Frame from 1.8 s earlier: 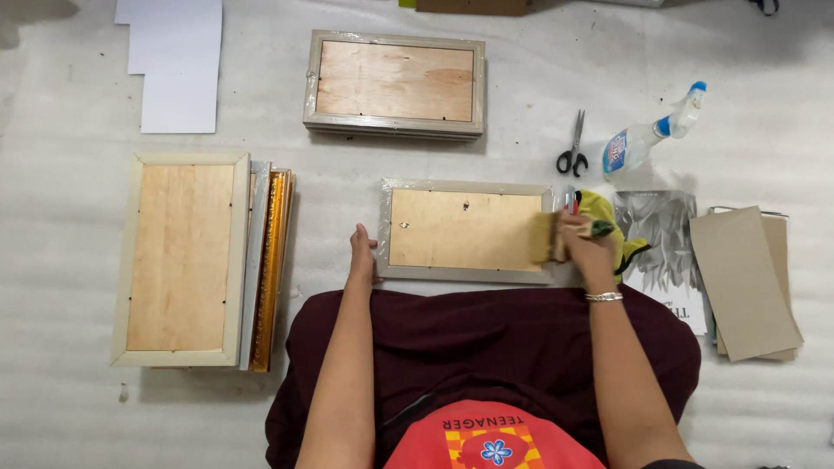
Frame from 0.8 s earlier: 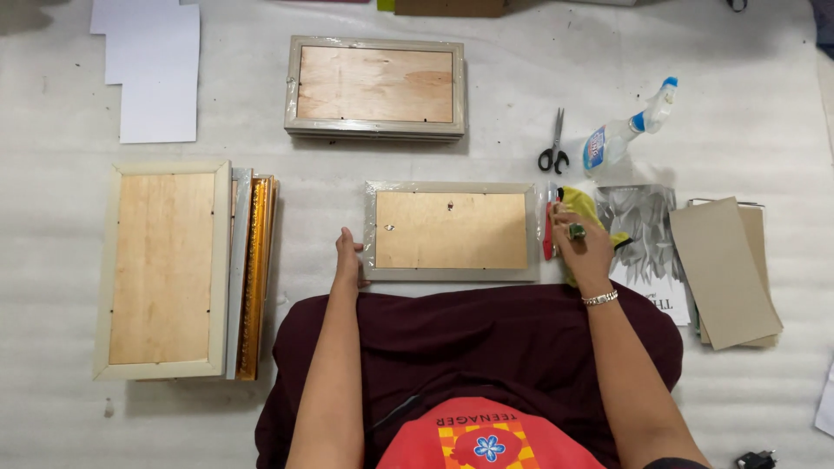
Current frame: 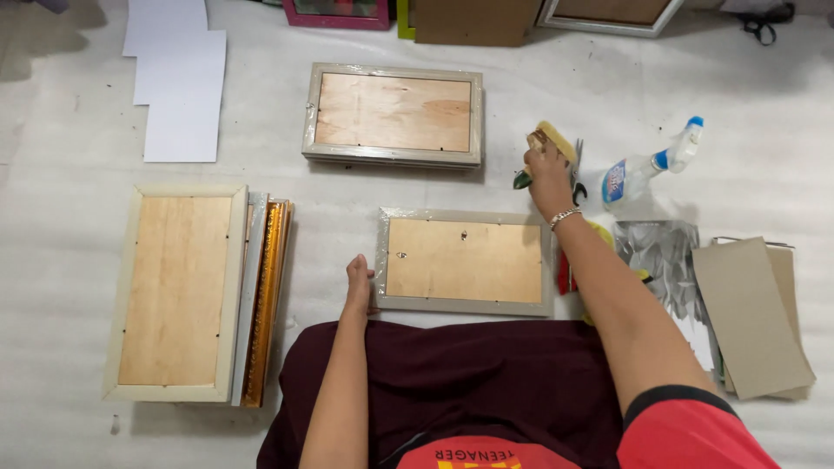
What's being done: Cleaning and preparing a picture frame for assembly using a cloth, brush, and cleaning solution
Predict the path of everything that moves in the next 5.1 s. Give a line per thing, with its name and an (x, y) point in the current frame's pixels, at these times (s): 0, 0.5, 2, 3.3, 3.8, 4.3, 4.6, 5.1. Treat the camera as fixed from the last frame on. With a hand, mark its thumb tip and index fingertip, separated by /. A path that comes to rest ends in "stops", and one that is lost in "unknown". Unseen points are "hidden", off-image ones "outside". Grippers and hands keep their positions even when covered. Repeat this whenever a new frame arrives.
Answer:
wide paintbrush with green-tipped handle: (545, 149) (520, 158) (513, 166) stops
red utility knife: (564, 271) (564, 271) (547, 286) (536, 301) (537, 294) (517, 293) (507, 301) (500, 302)
left hand: (358, 254)/(359, 260) (362, 253)/(360, 257) (376, 258)/(356, 258) (376, 266)/(354, 263) stops
right hand: (530, 170)/(529, 161) (500, 189)/(505, 169) (552, 252)/(541, 263) (524, 290)/(537, 282) (534, 281)/(539, 278) (514, 287)/(521, 285) (519, 292)/(516, 283) (517, 289)/(513, 283)

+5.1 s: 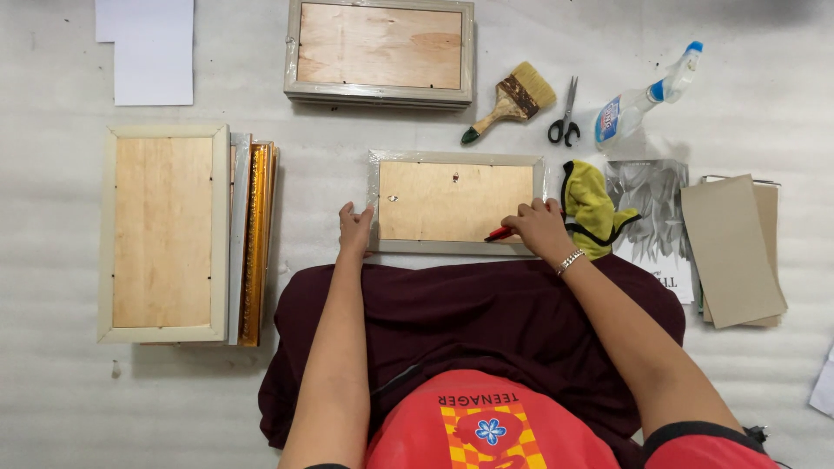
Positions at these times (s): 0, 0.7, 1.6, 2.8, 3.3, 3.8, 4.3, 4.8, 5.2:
red utility knife: (500, 233) (454, 239) hidden hidden (409, 206) (444, 181) (433, 176) (432, 164) (511, 182)
left hand: (374, 209)/(351, 206) (375, 206)/(352, 205) (374, 207)/(352, 206) (379, 229)/(370, 205) (375, 236)/(368, 205) stops
right hand: (513, 232)/(510, 225) (469, 240)/(463, 236) (419, 243)/(425, 245) (368, 198)/(373, 204) (406, 194)/(397, 180) (445, 188)/(445, 173) (438, 185)/(436, 168) (439, 166)/(440, 161) (515, 191)/(510, 170)

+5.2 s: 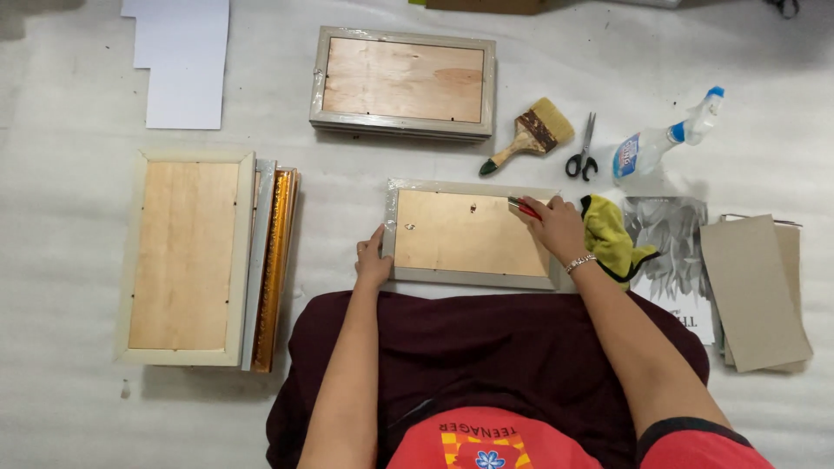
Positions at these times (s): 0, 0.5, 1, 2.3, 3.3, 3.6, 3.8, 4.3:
red utility knife: (526, 208) (527, 207) (528, 193) (563, 251) (559, 260) (557, 261) (562, 263) (559, 256)
right hand: (530, 218)/(526, 197) (529, 216)/(525, 198) (529, 196)/(530, 190) (546, 262)/(568, 263) (549, 270)/(566, 269) (547, 269)/(563, 271) (552, 271)/(559, 270) (565, 249)/(568, 262)

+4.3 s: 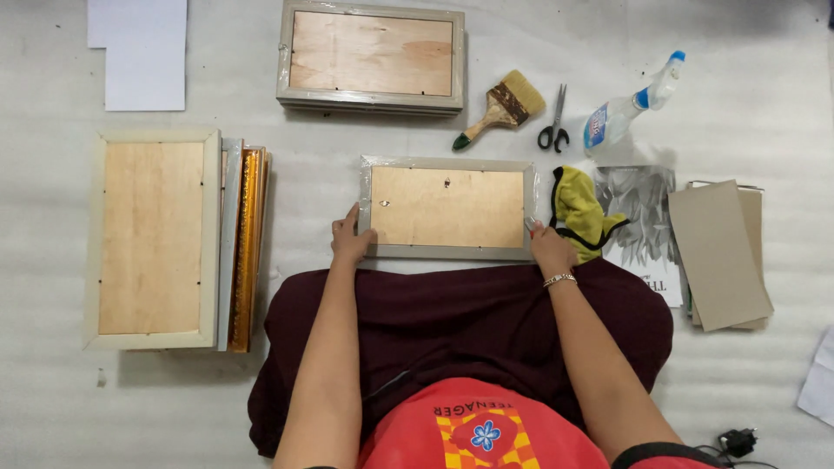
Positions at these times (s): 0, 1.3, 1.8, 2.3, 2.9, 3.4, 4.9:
red utility knife: (534, 229) (543, 245) (541, 228) (539, 230) (542, 216) (527, 222) (544, 204)
plywood backing board with metal hangers: (447, 207) (462, 192) (372, 161) (316, 188) stops
clear plastic sheet: hidden hidden (448, 204) (448, 204) (448, 204) (445, 205) (303, 211)
left hand: (373, 232)/(358, 206) (383, 214)/(353, 203) (310, 228)/(308, 225) (326, 258)/(301, 255) (346, 226)/(306, 211) (392, 241)/(355, 219) (301, 226)/(272, 222)
right hand: (539, 222)/(544, 236) (536, 207)/(538, 207) (555, 194)/(534, 208) (549, 191)/(531, 211) (533, 220)/(538, 210) (515, 230)/(535, 217) (533, 212)/(553, 194)

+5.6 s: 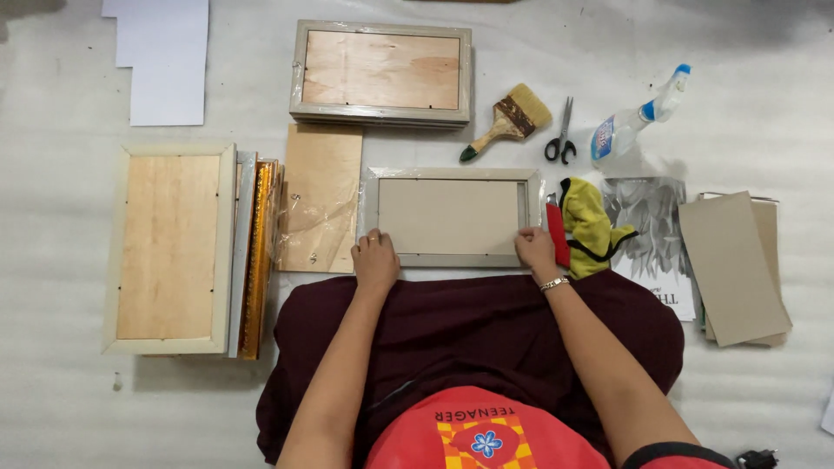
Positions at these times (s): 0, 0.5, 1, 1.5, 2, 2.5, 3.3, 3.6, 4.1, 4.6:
wide paintbrush with green-tipped handle: (509, 120) (509, 120) (509, 120) (509, 120) (509, 120) (509, 120) (516, 113) (530, 114) (572, 151) (546, 235)
grey cardboard sheet: (448, 218) (451, 215) (481, 211) (767, 232) (755, 263) (749, 273) stops
left hand: (392, 255)/(385, 237) (392, 255)/(388, 241) (390, 244)/(385, 229) (389, 244)/(382, 226) (385, 241)/(379, 225) stops
right hand: (517, 239)/(522, 234) (510, 230)/(518, 228) (549, 232)/(554, 217) (757, 305)/(772, 307) (764, 320)/(796, 341) (581, 213)/(582, 210) (458, 156)/(467, 148) (503, 142)/(504, 139) (573, 185)/(578, 176) (548, 235)/(551, 218)

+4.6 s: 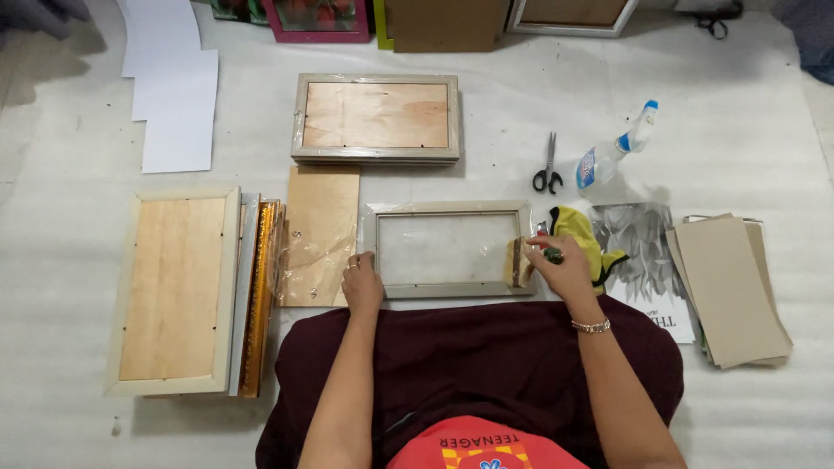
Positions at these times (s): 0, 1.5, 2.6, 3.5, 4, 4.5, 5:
wide paintbrush with green-tipped handle: (528, 259) (525, 243) (500, 262) (488, 232) (458, 272) (463, 221) (436, 238)
right hand: (528, 258)/(530, 243) (517, 240)/(526, 248) (504, 268)/(484, 248) (489, 241)/(475, 222) (460, 282)/(441, 270) (463, 235)/(451, 217) (441, 247)/(422, 233)

